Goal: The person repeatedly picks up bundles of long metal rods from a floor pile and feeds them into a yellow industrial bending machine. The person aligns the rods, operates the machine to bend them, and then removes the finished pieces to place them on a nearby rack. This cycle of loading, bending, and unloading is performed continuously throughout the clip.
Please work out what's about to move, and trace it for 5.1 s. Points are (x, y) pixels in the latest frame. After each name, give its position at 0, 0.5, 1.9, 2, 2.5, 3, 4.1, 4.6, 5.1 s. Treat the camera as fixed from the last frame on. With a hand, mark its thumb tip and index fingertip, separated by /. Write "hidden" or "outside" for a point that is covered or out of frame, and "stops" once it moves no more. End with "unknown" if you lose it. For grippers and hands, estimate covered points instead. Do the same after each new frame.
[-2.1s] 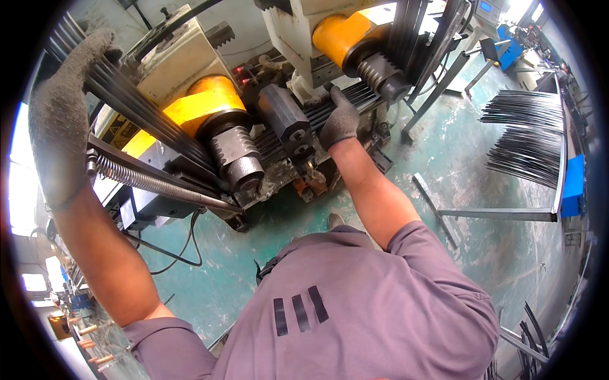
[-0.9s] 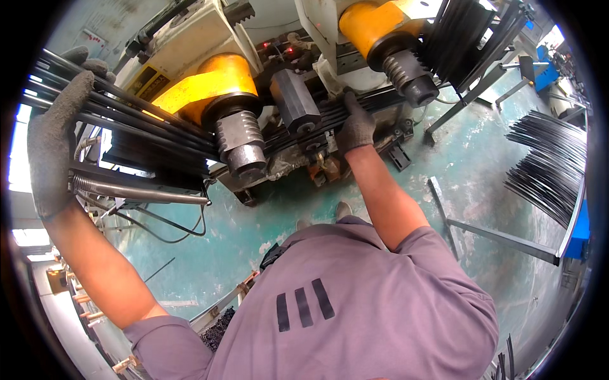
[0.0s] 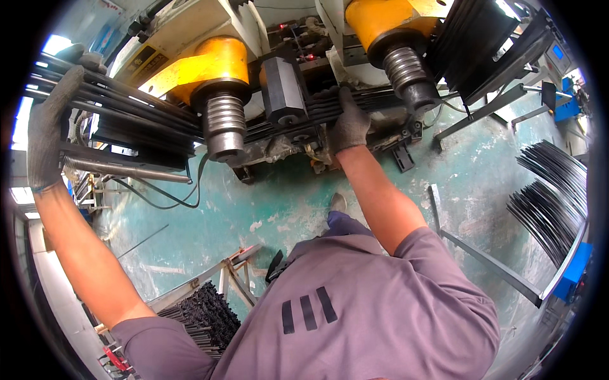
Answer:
bundle of black metal rods: (303, 118) (407, 235) hidden hidden hidden hidden hidden hidden (497, 268)
bundle of black metal rods: hidden hidden hidden hidden hidden hidden (166, 342) (180, 346) (220, 318)
left hand: (74, 75)/(86, 65) (34, 239)/(30, 208) (333, 298)/(326, 286) (289, 316)/(282, 308) (227, 360)/(223, 358) (226, 357)/(222, 355) (220, 361)/(218, 357) (182, 335)/(185, 328) (191, 320)/(194, 319)
right hand: (343, 88)/(338, 87) (418, 174)/(406, 171) (465, 256)/(472, 250) (433, 255)/(439, 247) (199, 322)/(186, 312) (189, 317)/(187, 308) (188, 324)/(193, 312) (298, 325)/(300, 313) (381, 237)/(378, 234)

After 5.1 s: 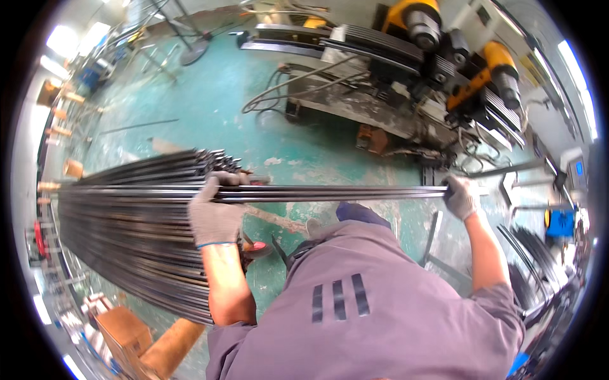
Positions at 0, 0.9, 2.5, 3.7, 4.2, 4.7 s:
bundle of black metal rods: (252, 194) (356, 125) (408, 106) (393, 104) (359, 73) (394, 82)
left hand: (208, 176)/(217, 175) (237, 26)/(247, 22) (268, 23)/(278, 24) (228, 33)/(240, 30) (169, 46)/(178, 42) (161, 47)/(174, 40)
right hand: (448, 189)/(448, 184) (489, 148)/(481, 144) (472, 93)/(470, 92) (470, 114)/(462, 108) (413, 193)/(415, 194) (416, 174)/(413, 178)

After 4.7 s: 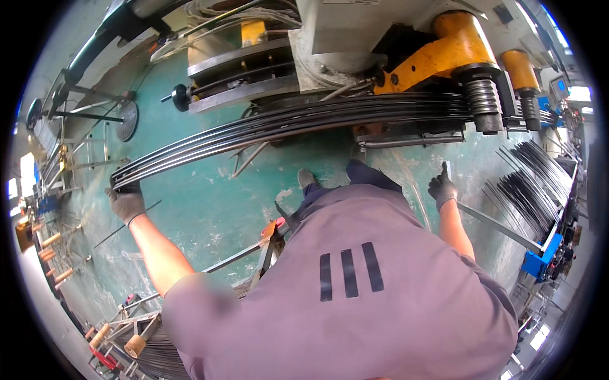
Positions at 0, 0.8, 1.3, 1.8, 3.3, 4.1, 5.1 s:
bundle of black metal rods: (409, 107) (378, 133) (378, 133) (431, 87) (450, 90) (447, 90) (444, 93)
left hand: (106, 189)/(114, 174) (264, 161)/(271, 152) (245, 146)/(257, 134) (244, 124)/(264, 99) unknown
right hand: (437, 172)/(434, 174) (424, 154)/(422, 157) (438, 145)/(433, 147) (498, 113)/(487, 103) (492, 86)/(485, 82) (485, 83)/(479, 81) (473, 87)/(470, 85)

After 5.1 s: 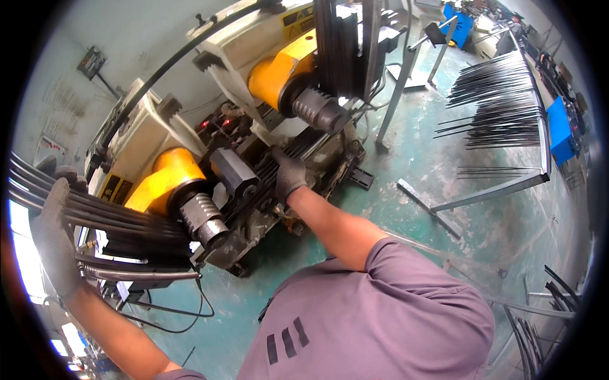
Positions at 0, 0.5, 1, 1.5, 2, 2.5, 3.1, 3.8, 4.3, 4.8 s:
bundle of black metal rods: (259, 182) (261, 189) (258, 189) (319, 211) (481, 246) (516, 161) hidden hidden hidden hidden
left hand: (59, 181)/(60, 162) (58, 188)/(55, 167) (49, 197)/(60, 184) (71, 308)/(58, 279) (336, 276)/(343, 261) (426, 241)/(419, 236) outside outside outside outside
right hand: (276, 148)/(273, 149) (275, 148)/(271, 151) (273, 152)/(271, 151) (329, 172)/(324, 174) (527, 194)/(521, 201) (524, 160)/(526, 159) (410, 249)/(409, 241) outside outside outside

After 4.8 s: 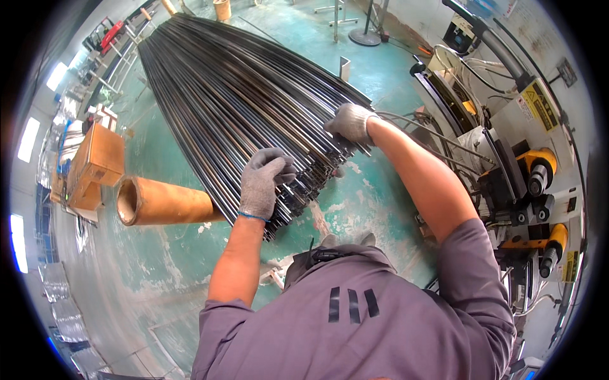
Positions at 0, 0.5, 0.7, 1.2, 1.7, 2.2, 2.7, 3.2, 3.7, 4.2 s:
bundle of black metal rods: (266, 76) (295, 130) (319, 168) (366, 184) (425, 200) (450, 208) (472, 226) (466, 223) (463, 217) (448, 216)
left hand: (279, 159)/(281, 153) (313, 110)/(325, 116) (355, 140)/(363, 145) (444, 141)/(444, 140) (478, 97)/(480, 97) (464, 88)/(470, 96) (457, 89)/(460, 96) (456, 84)/(461, 91) (458, 90)/(462, 96) (466, 102)/(468, 112)
right hand: (324, 131)/(342, 141) (453, 290)/(462, 287) (464, 304)/(467, 304) (483, 318)/(485, 315) (508, 287)/(505, 283) (520, 246)/(518, 245) (527, 239)/(523, 242) (529, 249)/(527, 247) (527, 241)/(523, 241) (523, 250)/(521, 247)

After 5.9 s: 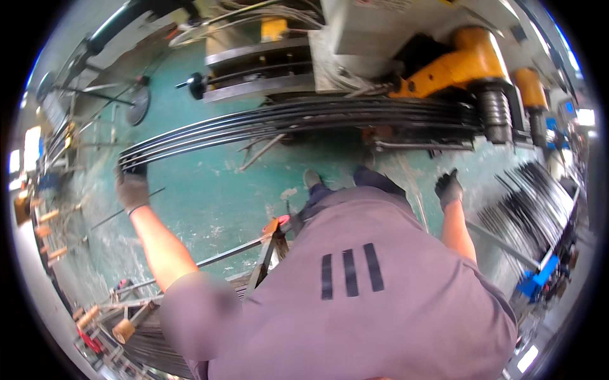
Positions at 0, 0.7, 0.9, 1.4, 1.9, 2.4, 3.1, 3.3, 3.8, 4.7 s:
bundle of black metal rods: (400, 112) (390, 118) (390, 118) (408, 103) (415, 93) (428, 96) (433, 94) stops
left hand: (117, 168)/(127, 153) (254, 168)/(263, 163) (281, 161)/(287, 153) (255, 125)/(271, 107) (244, 99)/(271, 85) unknown
right hand: (448, 167)/(443, 170) (444, 172)/(441, 182) (450, 158)/(444, 165) (507, 132)/(491, 116) (510, 108)/(507, 103) (505, 105)/(500, 100) (505, 104)/(500, 100) (503, 103)/(499, 99) (503, 103)/(497, 97) (504, 104)/(500, 102)

